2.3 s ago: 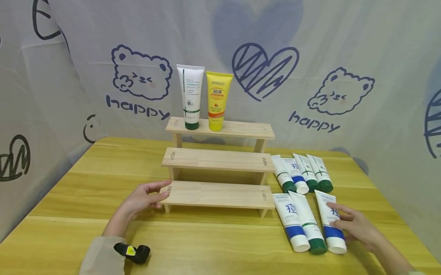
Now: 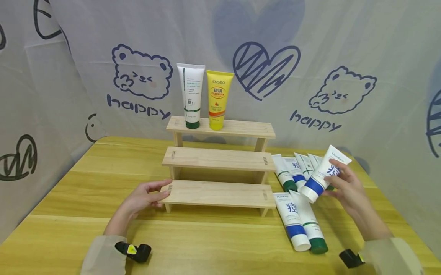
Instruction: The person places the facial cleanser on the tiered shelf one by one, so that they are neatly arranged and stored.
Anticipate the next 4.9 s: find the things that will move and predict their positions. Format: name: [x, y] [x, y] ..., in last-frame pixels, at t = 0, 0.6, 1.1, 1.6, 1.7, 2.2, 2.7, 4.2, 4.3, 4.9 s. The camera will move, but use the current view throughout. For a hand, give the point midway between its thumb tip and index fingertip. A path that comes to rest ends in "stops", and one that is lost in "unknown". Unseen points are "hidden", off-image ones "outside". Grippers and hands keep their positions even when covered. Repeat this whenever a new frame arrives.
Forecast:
white cleanser tube with blue band: [325, 174] [310, 158] [298, 143] [288, 131] [286, 129] [278, 114] [274, 104] [251, 100] stops
right hand: [318, 165] [305, 150] [294, 137] [287, 127] [286, 125] [278, 112] [270, 104] [247, 107] [247, 108] [258, 119]

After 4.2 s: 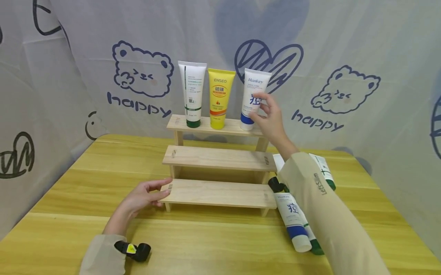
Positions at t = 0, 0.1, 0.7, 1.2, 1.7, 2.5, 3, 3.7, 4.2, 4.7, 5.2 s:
right hand: [249, 106] [249, 107] [260, 118] [271, 129] [276, 142] [291, 163] [302, 177] [316, 195] [312, 206] [305, 206] [300, 207]

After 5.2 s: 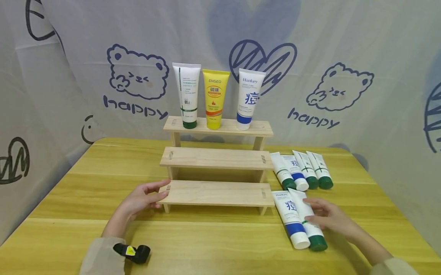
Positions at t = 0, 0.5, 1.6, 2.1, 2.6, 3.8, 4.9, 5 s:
white cleanser tube with green cap: [307, 219] [308, 219] [317, 212] [317, 205] [309, 188] [274, 163] [237, 142] [234, 140]
right hand: [298, 204] [297, 206] [307, 194] [306, 185] [301, 172] [277, 152] [241, 135] [238, 134]

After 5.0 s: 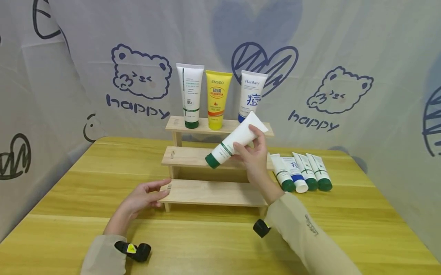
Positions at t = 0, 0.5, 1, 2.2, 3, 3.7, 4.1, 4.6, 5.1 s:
white cleanser tube with green cap: [235, 141] [221, 133] [206, 132] [188, 131] stops
right hand: [239, 134] [222, 129] [205, 128] [191, 131] [214, 140] [239, 154] [253, 164] [268, 175] [282, 185]

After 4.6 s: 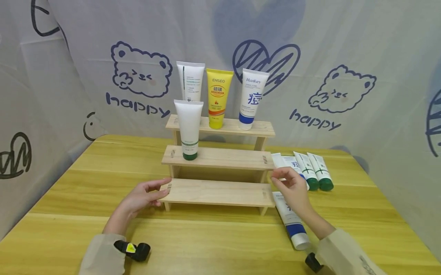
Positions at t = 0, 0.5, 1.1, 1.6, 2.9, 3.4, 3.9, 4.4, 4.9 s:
white cleanser tube with blue band: [291, 220] [291, 220] [291, 220] [292, 220] [296, 216] [298, 204] [293, 187] [280, 171] [265, 154]
right hand: [268, 174] [283, 184] [285, 198] [281, 201] [286, 197] [288, 185] [286, 170] [277, 155] [263, 141]

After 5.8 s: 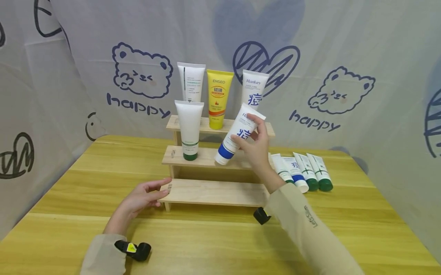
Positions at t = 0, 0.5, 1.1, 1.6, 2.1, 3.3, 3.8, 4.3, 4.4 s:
white cleanser tube with blue band: [238, 135] [227, 131] [222, 132] [219, 133] stops
right hand: [238, 125] [223, 122] [218, 124] [222, 131] [234, 142] [263, 154] [280, 155] [297, 157] [300, 157]

